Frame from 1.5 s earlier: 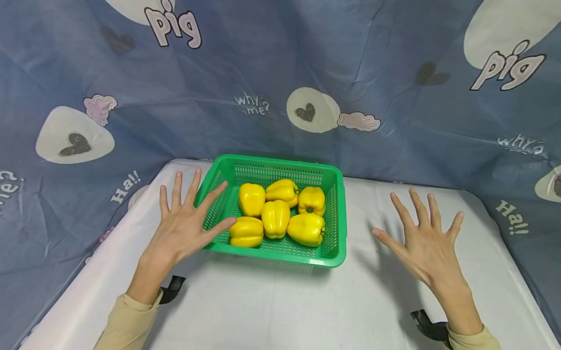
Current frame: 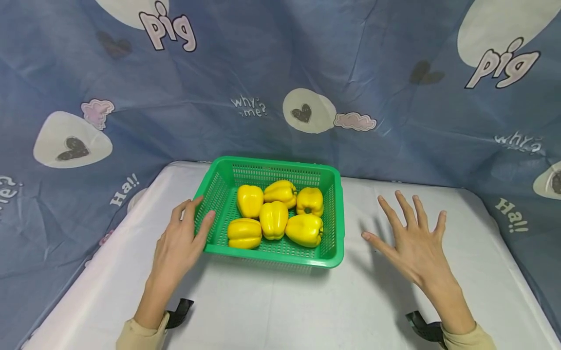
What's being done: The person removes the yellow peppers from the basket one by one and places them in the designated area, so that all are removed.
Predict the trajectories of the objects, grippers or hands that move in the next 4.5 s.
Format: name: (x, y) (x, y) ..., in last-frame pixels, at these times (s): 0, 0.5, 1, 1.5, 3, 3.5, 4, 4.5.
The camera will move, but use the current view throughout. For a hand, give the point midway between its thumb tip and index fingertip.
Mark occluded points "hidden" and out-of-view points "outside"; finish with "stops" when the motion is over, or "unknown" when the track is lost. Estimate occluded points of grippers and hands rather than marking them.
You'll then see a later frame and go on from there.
yellow bell pepper: (304, 230) (304, 230) (304, 230) (304, 230) (302, 231) (303, 229) (304, 222) (311, 213)
right hand: (366, 216) (350, 214) (318, 214) (298, 227) (296, 233) (296, 231) (297, 226) (297, 215)

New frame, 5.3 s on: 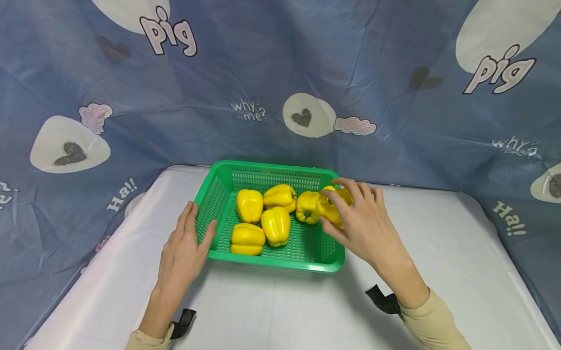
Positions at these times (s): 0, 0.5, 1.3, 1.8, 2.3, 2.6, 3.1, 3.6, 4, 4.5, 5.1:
yellow bell pepper: (332, 206) (351, 201) (362, 202) (358, 205) (354, 206) stops
right hand: (317, 206) (335, 199) (352, 192) (349, 192) (345, 193) (342, 193) (340, 193) (339, 192) (341, 193) (345, 187) (348, 181)

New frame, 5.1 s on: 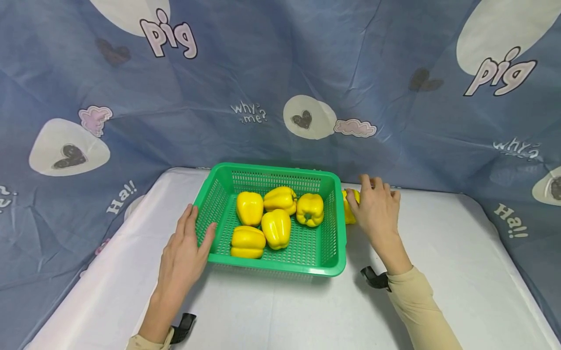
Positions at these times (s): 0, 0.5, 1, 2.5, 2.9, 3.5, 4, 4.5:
right hand: (349, 183) (326, 186) (313, 197) (304, 208) (304, 207) (306, 209) (302, 216) (297, 211)

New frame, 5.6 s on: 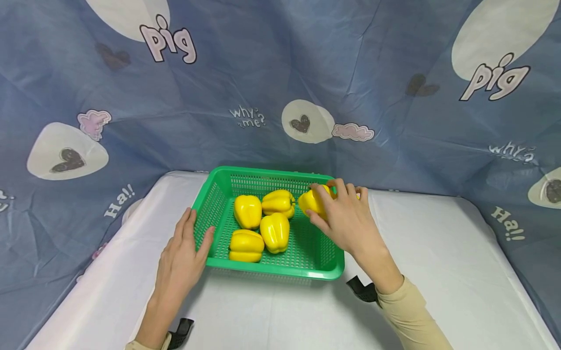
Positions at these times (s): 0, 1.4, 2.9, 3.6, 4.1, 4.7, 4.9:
yellow bell pepper: (316, 202) (351, 200) (374, 206) (374, 208) stops
right hand: (303, 200) (338, 191) (364, 194) stops

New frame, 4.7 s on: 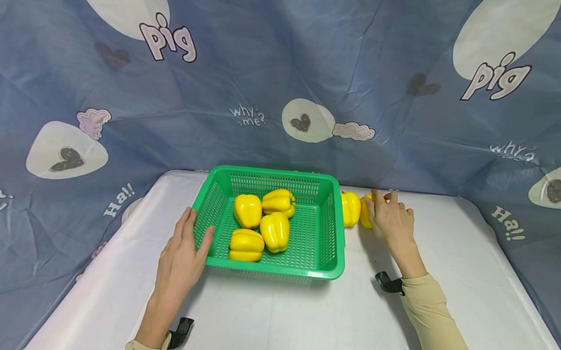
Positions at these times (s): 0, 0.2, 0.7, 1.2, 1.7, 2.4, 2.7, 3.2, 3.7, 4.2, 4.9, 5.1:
right hand: (365, 194) (365, 194) (363, 191) (348, 189) (323, 196) (288, 214) (275, 220) (262, 224) (259, 227) (263, 234) (267, 237) (267, 236)

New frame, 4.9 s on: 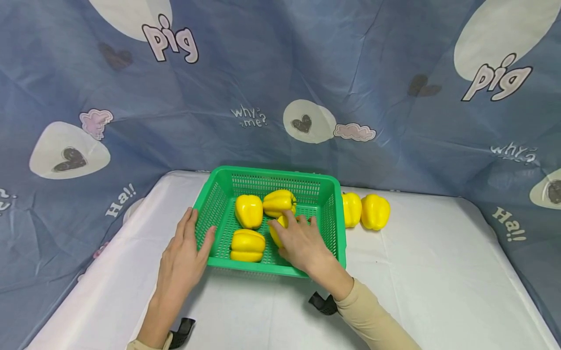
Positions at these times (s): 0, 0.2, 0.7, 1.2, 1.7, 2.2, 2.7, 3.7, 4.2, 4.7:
yellow bell pepper: (282, 231) (283, 231) (285, 230) (294, 223) (308, 217) (325, 209) (347, 205) (385, 202) (399, 202) (408, 205)
right hand: (268, 237) (268, 236) (271, 234) (279, 227) (292, 220) (309, 209) (332, 202) (369, 200) (385, 197) (392, 198)

